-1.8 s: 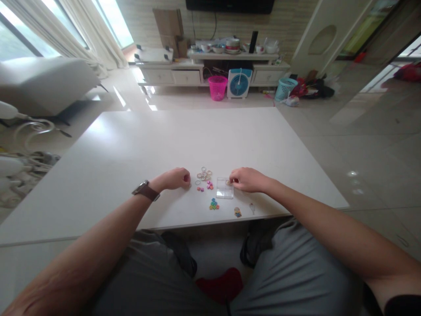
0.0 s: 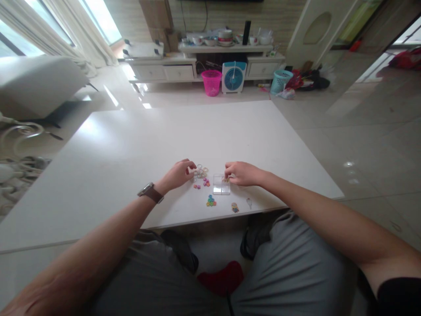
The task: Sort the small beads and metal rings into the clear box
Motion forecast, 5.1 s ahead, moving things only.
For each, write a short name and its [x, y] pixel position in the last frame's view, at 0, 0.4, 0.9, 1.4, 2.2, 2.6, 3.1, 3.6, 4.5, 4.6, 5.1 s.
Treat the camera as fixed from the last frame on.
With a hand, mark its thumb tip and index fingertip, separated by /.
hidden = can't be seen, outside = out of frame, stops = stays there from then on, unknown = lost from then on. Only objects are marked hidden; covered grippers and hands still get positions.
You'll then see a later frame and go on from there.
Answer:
small metal ring: hidden hidden hidden hidden hidden hidden [200, 184] [203, 181] [212, 183] [213, 183] [224, 178]
left hand: [195, 173]/[196, 172] [196, 175]/[197, 175] [196, 175]/[195, 177] [194, 174]/[193, 176] [200, 180]/[198, 182] [200, 186]/[198, 189] [197, 188]/[196, 190] [207, 182]/[202, 183] [216, 186]/[212, 179] [216, 184]/[212, 178] [197, 174]/[200, 173]
right hand: [229, 179]/[228, 182] [233, 180]/[228, 184] [234, 179]/[228, 183] [232, 177]/[227, 180] [229, 179]/[228, 180] [229, 179]/[228, 180] [228, 179]/[228, 181] [226, 180]/[226, 182] [214, 185]/[212, 185] [217, 182]/[214, 181] [227, 178]/[224, 179]

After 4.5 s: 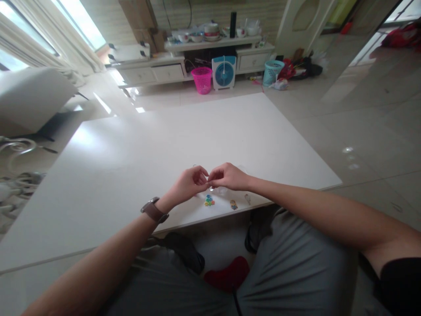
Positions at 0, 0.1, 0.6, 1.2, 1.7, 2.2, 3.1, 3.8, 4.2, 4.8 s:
small metal ring: [209, 183] [210, 182] [221, 176] hidden hidden hidden hidden hidden hidden hidden
left hand: [213, 185]/[208, 179] [212, 183]/[208, 177] [193, 175]/[196, 174] [192, 176]/[195, 177] [192, 176]/[195, 177] [191, 177]/[194, 178] [189, 179]/[191, 180] [191, 182]/[195, 181] [191, 183]/[191, 185] [190, 186]/[189, 187]
right hand: [210, 185]/[208, 185] [213, 181]/[210, 181] [224, 176]/[221, 177] [227, 177]/[222, 181] [228, 178]/[222, 182] [227, 175]/[223, 177] [230, 174]/[225, 177] [230, 176]/[225, 179] [230, 177]/[225, 180] [228, 175]/[225, 177]

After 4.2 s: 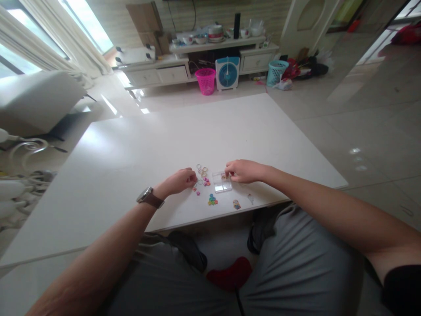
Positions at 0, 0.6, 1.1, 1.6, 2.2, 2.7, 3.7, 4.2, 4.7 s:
small metal ring: [199, 182] [199, 182] [199, 182] [199, 182] [199, 182] [200, 182] [211, 181] [219, 168] [223, 174]
left hand: [194, 183]/[195, 184] [193, 185]/[193, 187] [195, 184]/[195, 181] [193, 184]/[192, 185] [193, 191]/[191, 191] [196, 184]/[195, 185] [214, 182]/[207, 181] [212, 179]/[207, 175] [209, 177]/[206, 176]
right hand: [233, 177]/[228, 180] [231, 175]/[228, 177] [229, 177]/[228, 178] [231, 176]/[228, 178] [231, 177]/[228, 179] [228, 177]/[227, 179] [212, 182]/[211, 182] [221, 168]/[220, 168] [225, 173]/[222, 174]

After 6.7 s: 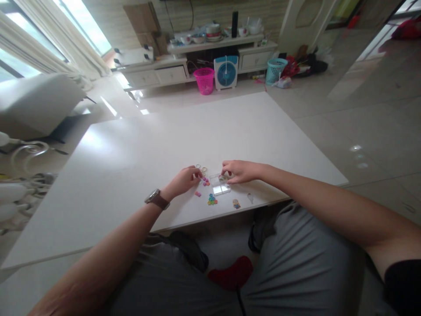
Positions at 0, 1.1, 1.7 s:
small metal ring: [201, 176] [211, 176] [221, 175]
left hand: [200, 179]/[202, 180] [210, 176]/[207, 179] [206, 177]/[209, 176]
right hand: [228, 183]/[223, 179] [216, 179]/[215, 176] [223, 174]/[225, 176]

